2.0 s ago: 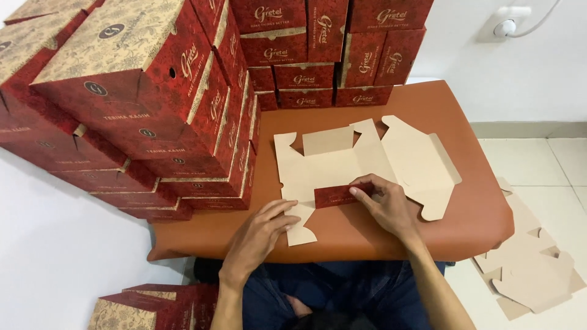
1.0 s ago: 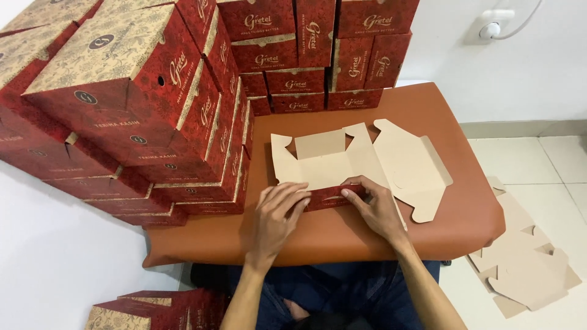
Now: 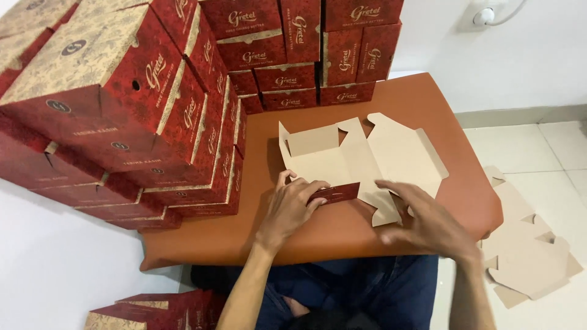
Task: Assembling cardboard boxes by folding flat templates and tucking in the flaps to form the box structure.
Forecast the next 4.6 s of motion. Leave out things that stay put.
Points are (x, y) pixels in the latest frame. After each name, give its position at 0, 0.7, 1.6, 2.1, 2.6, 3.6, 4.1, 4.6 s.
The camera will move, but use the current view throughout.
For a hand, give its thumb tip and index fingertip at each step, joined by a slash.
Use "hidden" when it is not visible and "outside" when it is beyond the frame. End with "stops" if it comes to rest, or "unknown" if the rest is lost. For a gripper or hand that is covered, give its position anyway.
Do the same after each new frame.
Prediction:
red cardboard box with patterned beige lid: (344, 167) (337, 162) (326, 161) (325, 160) (325, 161) (340, 191) (319, 181) (312, 156)
left hand: (320, 202)/(323, 188) (320, 199)/(322, 175) (315, 198)/(318, 171) (316, 199)/(319, 173) (315, 195)/(312, 191) (289, 203)/(306, 196) (321, 211)/(311, 215) (322, 189)/(327, 175)
right hand: (383, 240)/(382, 184) (379, 192)/(370, 187) (345, 190)/(341, 186) (337, 193)/(342, 188) (333, 189)/(335, 189) (377, 166)/(369, 157) (334, 136)/(328, 133) (348, 184)/(352, 180)

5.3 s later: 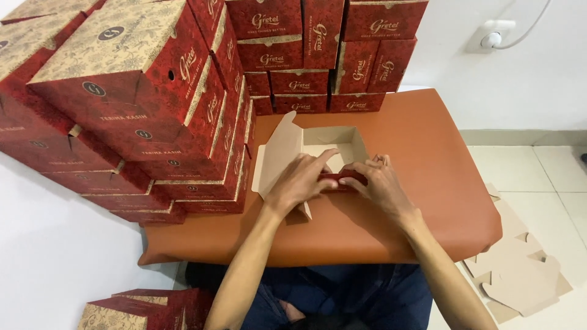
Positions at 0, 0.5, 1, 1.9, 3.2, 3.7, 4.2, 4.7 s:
red cardboard box with patterned beige lid: (319, 159) (321, 160) (321, 159) (323, 157) (332, 175) (333, 173) (332, 165) (331, 184)
left hand: (329, 186)/(338, 154) (300, 209)/(314, 205) (316, 180)/(316, 173) (321, 183)/(325, 177) (290, 185)/(305, 186) (277, 144)/(268, 127) (280, 149)/(271, 133) (293, 183)/(287, 153)
right hand: (343, 182)/(347, 172) (337, 188)/(343, 179) (340, 189)/(344, 176) (339, 188)/(346, 176) (366, 166)/(368, 166) (378, 141)/(379, 126) (388, 135)/(393, 116) (375, 178)/(373, 169)

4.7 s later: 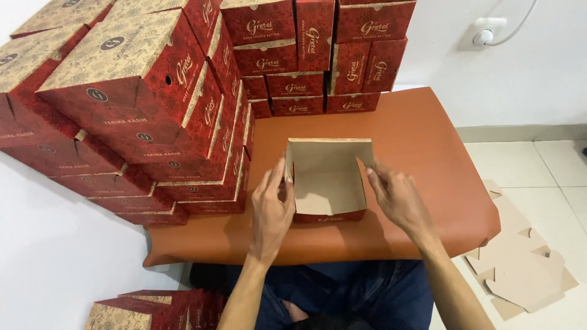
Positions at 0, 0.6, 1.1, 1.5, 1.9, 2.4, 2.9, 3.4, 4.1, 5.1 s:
red cardboard box with patterned beige lid: (328, 181) (329, 188) (330, 188) (331, 190) (328, 190) (326, 190) (326, 189) (325, 189) (327, 188) outside
left hand: (291, 181)/(285, 151) (287, 187)/(284, 157) (298, 202)/(296, 163) (299, 208)/(300, 171) (309, 206)/(301, 181) (305, 212)/(297, 185) (305, 212)/(297, 184) (320, 217)/(295, 185) (319, 218)/(296, 183) outside
right hand: (371, 174)/(369, 166) (362, 181)/(359, 197) (364, 199)/(358, 184) (366, 206)/(354, 164) (353, 203)/(345, 176) (349, 205)/(347, 179) (347, 205)/(345, 182) (351, 205)/(348, 183) (356, 211)/(353, 185) outside

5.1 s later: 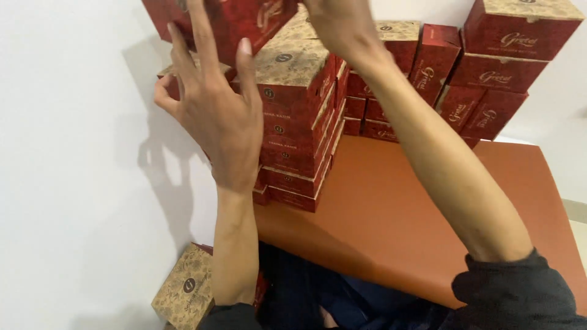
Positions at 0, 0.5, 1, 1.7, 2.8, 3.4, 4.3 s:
red cardboard box with patterned beige lid: (225, 20) (207, 35) (196, 37) stops
flat die-cut cardboard box template: outside outside outside outside outside outside (510, 262)
left hand: (251, 40)/(198, 3) (233, 58)/(188, 27) (247, 71)/(177, 42) (433, 252)/(428, 228) (446, 256)/(439, 233) (441, 255)/(438, 233) (433, 240)/(425, 216)
right hand: outside (256, 14)/(256, 8) (302, 11)/(309, 3) outside outside outside (438, 247)/(450, 254)

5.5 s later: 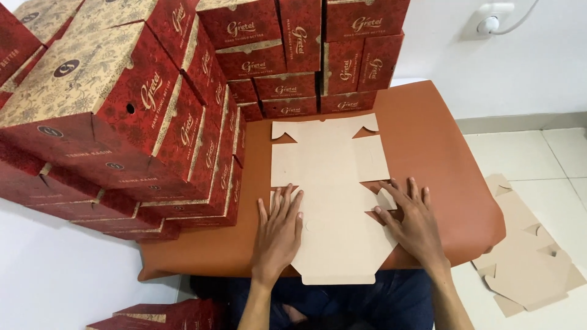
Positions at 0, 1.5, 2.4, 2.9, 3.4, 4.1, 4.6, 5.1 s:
left hand: (301, 216)/(297, 189) (316, 216)/(298, 189) (292, 222)/(283, 202) (290, 244)/(262, 227) (309, 246)/(301, 221) (336, 259)/(323, 227) (332, 261)/(324, 227) (325, 257)/(317, 224)
right hand: (375, 211)/(382, 186) (381, 232)/(406, 202) (356, 238)/(352, 233) (351, 236)/(351, 224) (350, 232)/(353, 221) (349, 239)/(355, 224) (352, 245)/(355, 219) (354, 252)/(361, 212)

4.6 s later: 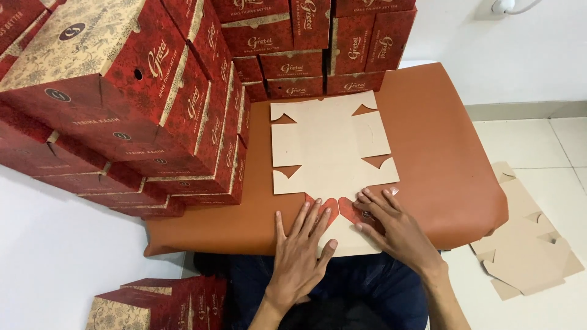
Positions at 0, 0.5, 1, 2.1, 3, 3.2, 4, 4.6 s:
left hand: (337, 241)/(328, 209) (329, 237)/(322, 205) (298, 231)/(297, 204) (324, 239)/(314, 223) (343, 238)/(330, 211) (338, 234)/(330, 212) (297, 192)/(277, 171) (309, 191)/(287, 168)
right hand: (356, 227)/(360, 202) (358, 233)/(366, 195) (378, 229)/(360, 207) (340, 241)/(351, 223) (371, 186)/(386, 155) (353, 194)/(358, 170) (351, 196)/(350, 180) (349, 196)/(352, 180)

